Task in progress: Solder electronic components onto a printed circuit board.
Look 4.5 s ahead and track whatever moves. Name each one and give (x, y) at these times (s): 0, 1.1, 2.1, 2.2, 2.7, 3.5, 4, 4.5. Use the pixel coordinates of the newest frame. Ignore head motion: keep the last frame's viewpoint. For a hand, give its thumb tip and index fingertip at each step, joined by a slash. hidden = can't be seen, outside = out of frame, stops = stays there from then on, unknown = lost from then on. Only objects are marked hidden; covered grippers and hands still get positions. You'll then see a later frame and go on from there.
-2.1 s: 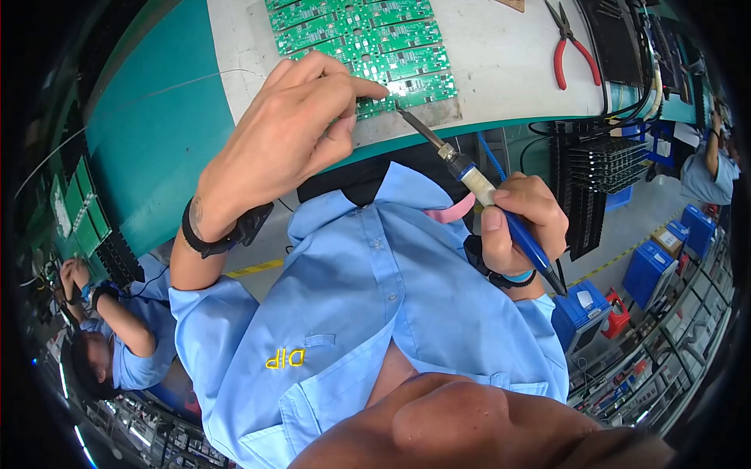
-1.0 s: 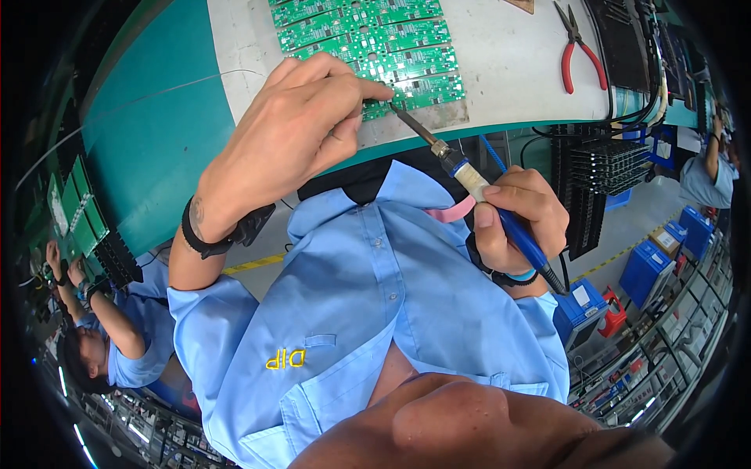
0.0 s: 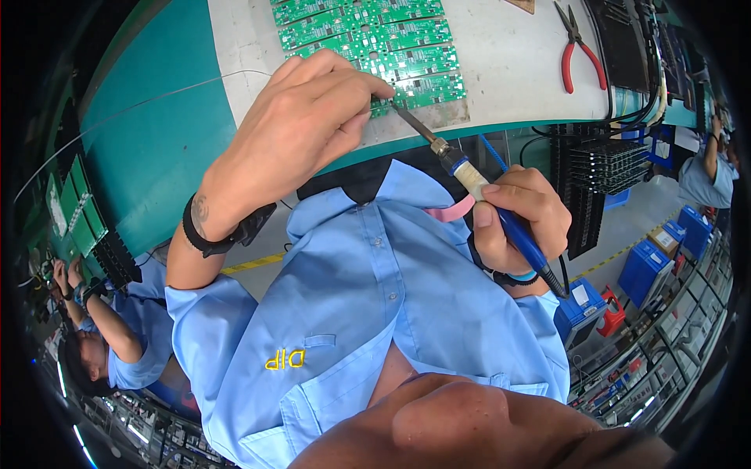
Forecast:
blue-handled soldering iron: (471, 179) (557, 50) (477, 167) (477, 166) (471, 166) (472, 167) (474, 169) (488, 169)
thin silver solder wire: (194, 84) (192, 101) (188, 74) (188, 74) (192, 74) (193, 71) (195, 77) (191, 63)
left hand: (351, 119)/(347, 115) (352, 119)/(348, 116) (361, 104)/(380, 86) (360, 105)/(381, 86) (360, 105)/(371, 93) (366, 106)/(367, 96) (366, 109)/(375, 93) (366, 101)/(367, 91)
right hand: (472, 199)/(489, 187) (535, 89)/(555, 71) (479, 185)/(500, 175) (475, 182)/(499, 174) (472, 184)/(493, 174) (474, 183)/(495, 174) (478, 185)/(497, 175) (492, 187)/(512, 176)

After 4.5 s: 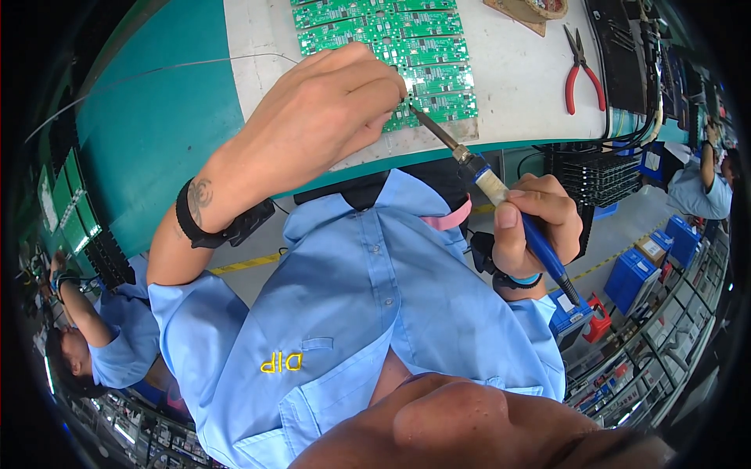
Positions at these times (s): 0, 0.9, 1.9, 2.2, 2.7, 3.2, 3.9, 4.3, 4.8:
blue-handled soldering iron: (492, 188) (489, 170) (480, 170) (479, 171) (481, 174) (482, 176) (572, 63) (541, 128) (489, 169)
thin silver solder wire: (202, 61) (203, 56) (206, 68) (206, 68) (206, 62) (208, 64) hidden hidden (216, 87)
left hand: (377, 114)/(379, 104) (371, 98)/(377, 90) (373, 104)/(387, 90) (379, 100)/(385, 92) (376, 106)/(391, 90) (378, 107)/(390, 91) (313, 4)/(307, 13) (365, 71)/(373, 59) (374, 103)/(386, 89)
right hand: (495, 204)/(514, 195) (492, 187)/(513, 180) (476, 187)/(504, 182) (483, 189)/(501, 181) (485, 192)/(504, 184) (477, 190)/(505, 186) (554, 81)/(572, 62) (552, 158)/(559, 140) (498, 184)/(511, 173)

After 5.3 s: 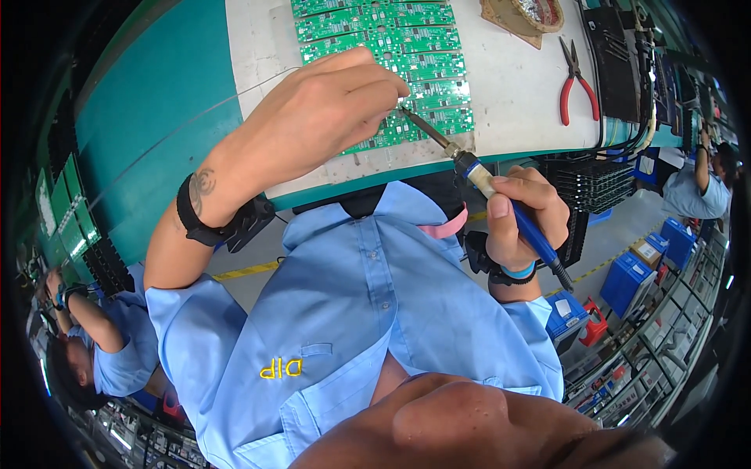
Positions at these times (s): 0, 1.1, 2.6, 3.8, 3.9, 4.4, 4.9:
blue-handled soldering iron: (481, 178) (488, 169) (471, 168) (477, 175) (477, 175) (489, 173) (562, 87)
thin silver solder wire: (217, 104) (197, 60) (205, 80) (208, 81) (208, 80) (207, 77) (199, 25)
left hand: (373, 114)/(385, 103) (364, 95)/(369, 88) (366, 102)/(369, 93) (374, 104)/(380, 95) unknown
right hand: (491, 195)/(501, 179) (492, 183)/(516, 176) (468, 185)/(494, 177) (476, 189)/(500, 181) (477, 191)/(500, 182) (492, 187)/(513, 182) (551, 108)/(559, 93)

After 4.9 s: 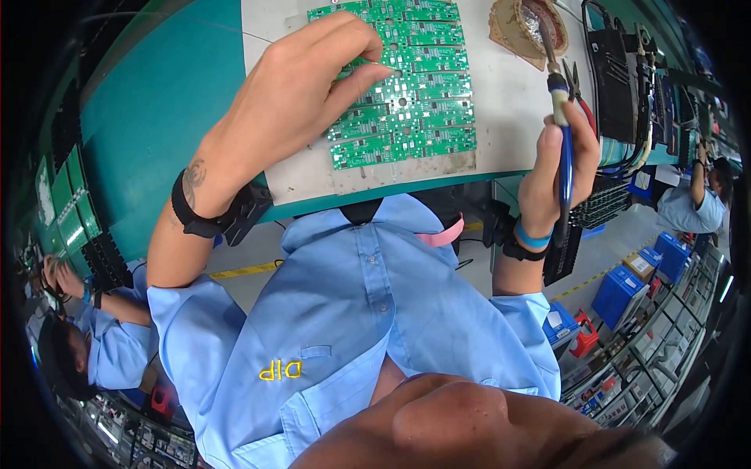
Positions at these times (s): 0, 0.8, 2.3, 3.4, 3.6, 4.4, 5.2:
blue-handled soldering iron: (560, 103) (481, 170) (477, 171) (477, 175) (494, 177) (524, 97) (546, 119)
thin silver solder wire: (217, 25) (219, 56) (220, 47) (221, 47) (220, 56) (119, 58) (247, 21)
left hand: (365, 74)/(366, 59) (370, 101)/(390, 86) (379, 104)/(392, 90) (384, 105)/(391, 92) (384, 101)/(394, 87) outside (361, 63)/(366, 54)
right hand: (548, 123)/(556, 108) (483, 190)/(499, 174) (478, 189)/(495, 173) (480, 191)/(497, 178) (497, 192)/(514, 179) (508, 121)/(527, 100) (542, 141)/(551, 123)

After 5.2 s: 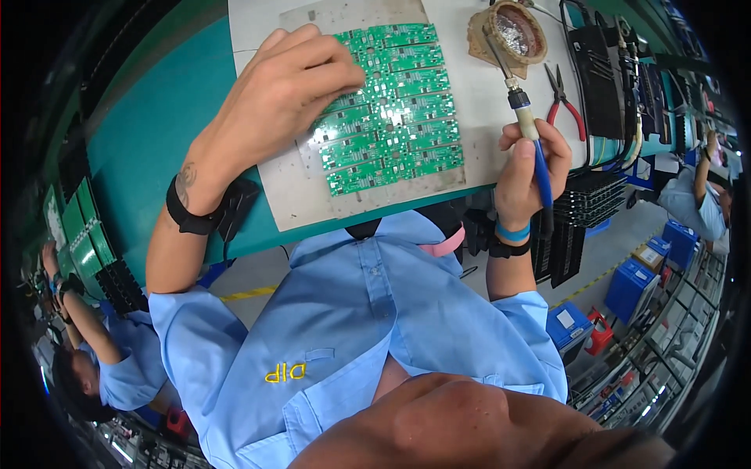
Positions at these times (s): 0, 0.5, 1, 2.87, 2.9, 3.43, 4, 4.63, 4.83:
blue-handled soldering iron: (526, 120) (495, 179) (472, 178) (453, 176) (453, 176) (455, 178) (468, 175) (458, 175) (456, 176)
thin silver solder wire: (238, 52) (228, 57) (233, 60) (212, 72) (212, 72) (211, 66) (209, 73) (209, 71) (208, 83)
left hand: (345, 84)/(349, 75) (362, 104)/(363, 94) (358, 112)/(373, 100) (365, 119)/(371, 104) (365, 119)/(372, 104) (365, 121)/(373, 105) (362, 104)/(362, 92) (363, 115)/(362, 106) (362, 114)/(360, 105)
right hand: (523, 141)/(531, 122) (505, 193)/(521, 177) (471, 191)/(495, 179) (451, 192)/(473, 180) (452, 192)/(473, 180) (452, 194)/(476, 182) (466, 192)/(490, 183) (464, 191)/(481, 179) (462, 192)/(479, 179)

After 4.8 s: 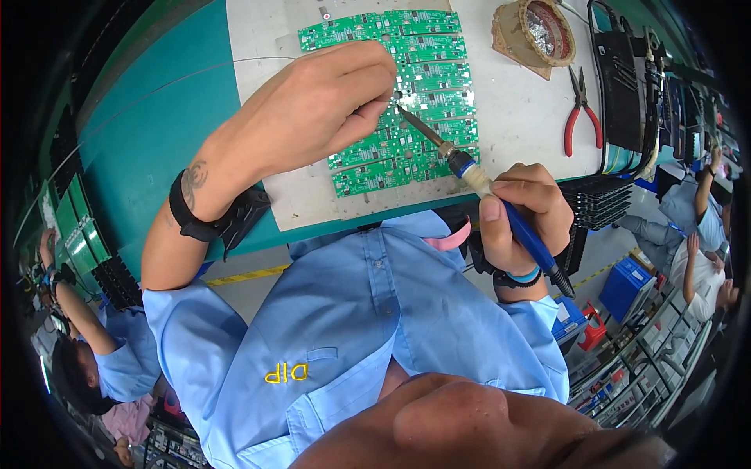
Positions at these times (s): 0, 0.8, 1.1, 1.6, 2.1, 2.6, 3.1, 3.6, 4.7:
blue-handled soldering iron: (476, 179) (550, 134) (495, 170) (482, 162) (477, 162) (476, 163) (469, 168) (562, 115) (543, 114)
thin silver solder wire: (205, 68) (207, 41) (204, 43) (204, 56) (205, 68) (205, 60) (191, 61) (172, 65) hidden
left hand: (377, 105)/(377, 95) (368, 85)/(367, 70) (369, 86)/(378, 78) unknown
right hand: (481, 197)/(500, 185) (551, 163)/(560, 138) (500, 190)/(519, 173) (483, 182)/(504, 169) (479, 184)/(500, 170) (485, 188)/(498, 170) (476, 190)/(488, 175) (543, 144)/(566, 132) (528, 139)/(546, 118)

